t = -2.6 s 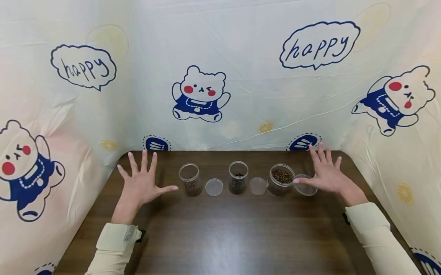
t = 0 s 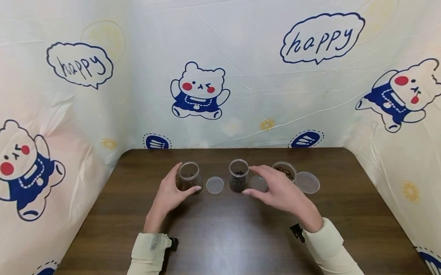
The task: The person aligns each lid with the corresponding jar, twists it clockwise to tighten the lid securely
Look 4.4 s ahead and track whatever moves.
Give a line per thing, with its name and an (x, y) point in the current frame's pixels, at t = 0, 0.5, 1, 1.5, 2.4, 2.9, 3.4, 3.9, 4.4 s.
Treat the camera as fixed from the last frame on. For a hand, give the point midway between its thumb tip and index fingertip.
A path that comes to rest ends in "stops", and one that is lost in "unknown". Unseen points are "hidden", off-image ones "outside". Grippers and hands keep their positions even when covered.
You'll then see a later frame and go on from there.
small clear jar of coffee beans: (190, 178) (190, 178) (189, 177) (189, 177) (190, 177) (189, 177) (187, 178) (188, 179) (197, 185)
small round clear plastic lid: (215, 185) (215, 185) (215, 185) (215, 185) (212, 186) (212, 187) (210, 189) (208, 194) (221, 200)
left hand: (183, 175) (186, 175) (186, 175) (186, 175) (187, 176) (187, 176) (184, 176) (186, 177) (197, 183)
right hand: (241, 182) (220, 189) (200, 194) (197, 189) (203, 188) (204, 187) (202, 189) (199, 195) (213, 199)

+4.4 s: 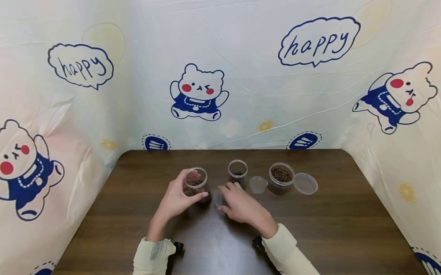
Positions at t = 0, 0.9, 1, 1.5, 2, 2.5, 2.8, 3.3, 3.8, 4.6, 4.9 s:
small clear jar of coffee beans: (196, 185) (221, 198) (224, 200) (234, 207) (238, 209) stops
small round clear plastic lid: (220, 200) (248, 211) (250, 211) (259, 215) (260, 215) (261, 214) (260, 212) (263, 211) (262, 212) (253, 198) (246, 200)
left hand: (196, 183) (221, 198) (223, 199) (233, 206) (236, 209) stops
right hand: (212, 199) (239, 208) (242, 209) (251, 217) (253, 215) (255, 218) (256, 214) (255, 212) (255, 212) (245, 199) (237, 202)

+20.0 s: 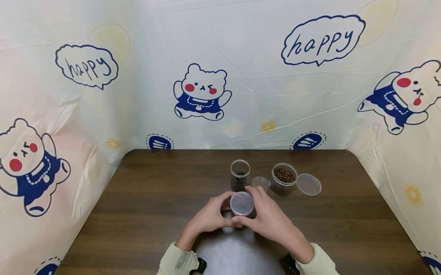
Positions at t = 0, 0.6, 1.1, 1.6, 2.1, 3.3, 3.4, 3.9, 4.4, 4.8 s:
small clear jar of coffee beans: (241, 211) (241, 211) (238, 206) (222, 196) (203, 184) (189, 176) stops
small round clear plastic lid: (242, 203) (242, 203) (239, 197) (221, 188) (202, 176) (187, 167) stops
left hand: (235, 210) (234, 214) (230, 208) (213, 198) (195, 188) (182, 179) (181, 179) (181, 180) (179, 178) (175, 173)
right hand: (233, 204) (236, 210) (233, 205) (216, 195) (199, 183) (187, 174) (186, 174) (187, 175) (188, 175) (190, 173)

